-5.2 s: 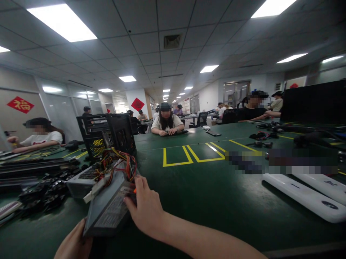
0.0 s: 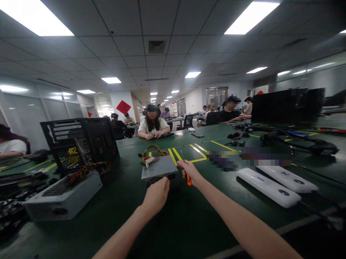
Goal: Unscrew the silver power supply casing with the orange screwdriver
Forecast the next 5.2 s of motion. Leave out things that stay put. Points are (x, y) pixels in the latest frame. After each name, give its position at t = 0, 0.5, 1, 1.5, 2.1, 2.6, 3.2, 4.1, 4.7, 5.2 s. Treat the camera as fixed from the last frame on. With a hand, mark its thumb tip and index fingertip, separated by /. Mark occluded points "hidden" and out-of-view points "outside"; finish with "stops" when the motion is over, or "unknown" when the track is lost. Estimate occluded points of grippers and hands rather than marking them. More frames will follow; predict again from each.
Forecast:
orange and black screwdriver: (187, 173) (188, 176) (187, 176) (188, 171) (188, 194) (181, 202) (184, 204) (184, 202) (184, 202) (182, 204)
left hand: (166, 181)/(167, 185) (173, 190)/(178, 189) (168, 184)/(175, 181) (159, 193)/(165, 191) (165, 196)/(166, 198) (164, 197)/(167, 196) (164, 186)/(166, 186) (165, 182)/(165, 178) (162, 180)/(162, 175) (164, 183)/(164, 177)
right hand: (177, 162)/(177, 162) (178, 165)/(177, 164) (182, 167)/(183, 165) (183, 164)/(183, 163) (186, 199)/(185, 185) (184, 209)/(180, 198) (187, 209)/(183, 202) (187, 209)/(183, 199) (186, 208)/(183, 200) (186, 210)/(180, 201)

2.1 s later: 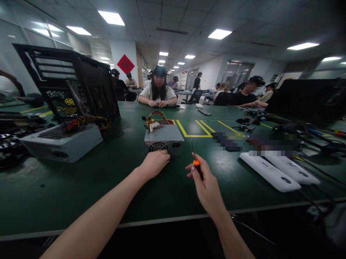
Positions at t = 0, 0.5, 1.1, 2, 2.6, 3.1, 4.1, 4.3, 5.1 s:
orange and black screwdriver: (196, 163) (186, 169) (190, 171) (192, 170) (192, 170) (188, 172) (201, 165) (201, 165) (197, 167)
left hand: (168, 161)/(168, 162) (168, 161)/(170, 161) (170, 152)/(172, 152) (174, 148)/(173, 144) (171, 145)/(170, 141) (172, 149)/(172, 144) (176, 146)/(177, 147) (176, 146)/(176, 147) (172, 145)/(175, 143)
right hand: (194, 168)/(194, 155) (188, 176)/(185, 165) (193, 176)/(190, 169) (195, 177)/(192, 168) (194, 176)/(191, 168) (192, 177)/(188, 169) (202, 170)/(201, 163) (203, 170)/(201, 163) (201, 173)/(198, 165)

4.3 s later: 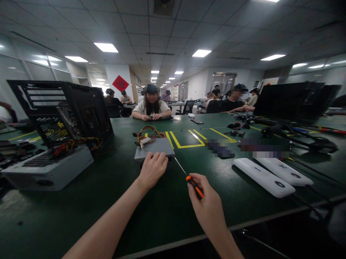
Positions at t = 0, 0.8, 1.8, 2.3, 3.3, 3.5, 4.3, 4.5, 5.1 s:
orange and black screwdriver: (190, 179) (187, 181) (186, 181) (185, 181) (184, 181) (183, 180) (182, 182) (181, 181) (178, 179)
left hand: (165, 161)/(166, 162) (162, 160)/(165, 157) (165, 170)/(167, 162) (165, 171)/(167, 163) (167, 170)/(169, 163) (167, 170)/(170, 162) (159, 164)/(160, 152) stops
right hand: (192, 185)/(190, 176) (191, 188)/(187, 180) (190, 188)/(186, 179) (189, 187)/(185, 180) (188, 187)/(185, 179) (187, 187)/(184, 179) (187, 192)/(182, 183) (187, 191)/(180, 184) (183, 194)/(179, 183)

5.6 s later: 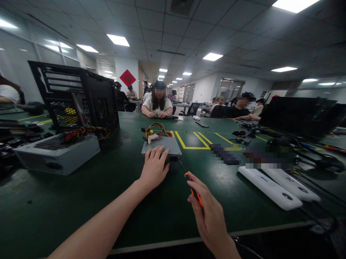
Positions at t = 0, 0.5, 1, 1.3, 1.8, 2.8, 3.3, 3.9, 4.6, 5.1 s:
orange and black screwdriver: (188, 178) (187, 178) (189, 176) (189, 176) (193, 175) (192, 177) (189, 179) (189, 186) (182, 192) (193, 181)
left hand: (167, 163)/(170, 150) (167, 162)/(171, 151) (168, 162)/(173, 152) (168, 162)/(173, 152) (170, 165)/(176, 160) (172, 169)/(177, 161) stops
right hand: (193, 197)/(188, 184) (192, 202)/(185, 187) (198, 199)/(192, 187) (197, 200)/(193, 185) (201, 194)/(196, 184) (198, 195)/(197, 181) (195, 197)/(192, 185) (196, 188)/(192, 184) (181, 223)/(175, 213) (203, 202)/(195, 194)

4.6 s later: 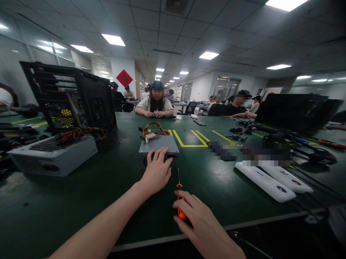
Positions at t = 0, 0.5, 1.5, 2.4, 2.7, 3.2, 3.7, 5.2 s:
orange and black screwdriver: (180, 189) (189, 177) (190, 172) (183, 176) (183, 174) (185, 171) (189, 172) (188, 174)
left hand: (169, 168)/(174, 160) (169, 167)/(173, 160) (168, 167)/(174, 160) (168, 165)/(172, 159) (163, 161)/(165, 148) stops
right hand: (179, 218)/(173, 209) (199, 197)/(192, 189) (200, 189)/(193, 183) (185, 201)/(186, 188) (191, 198)/(183, 187) (198, 195)/(191, 183) (199, 192)/(191, 182) (195, 193)/(190, 180)

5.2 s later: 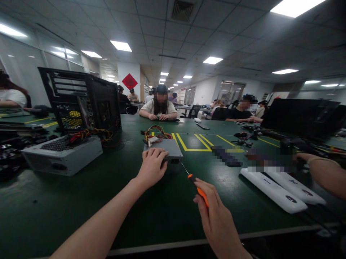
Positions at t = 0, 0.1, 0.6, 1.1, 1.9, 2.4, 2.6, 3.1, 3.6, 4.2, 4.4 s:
orange and black screwdriver: (192, 178) (193, 179) (193, 178) (192, 170) (194, 176) (190, 178) (190, 177) stops
right hand: (200, 198)/(194, 185) (202, 197)/(195, 185) (201, 197)/(195, 184) (199, 182)/(194, 174) (199, 199)/(197, 190) (195, 201)/(192, 195) (192, 195)/(193, 192) (194, 188)/(191, 187) (195, 193)/(191, 190) (196, 189)/(190, 185) (196, 191)/(189, 187)

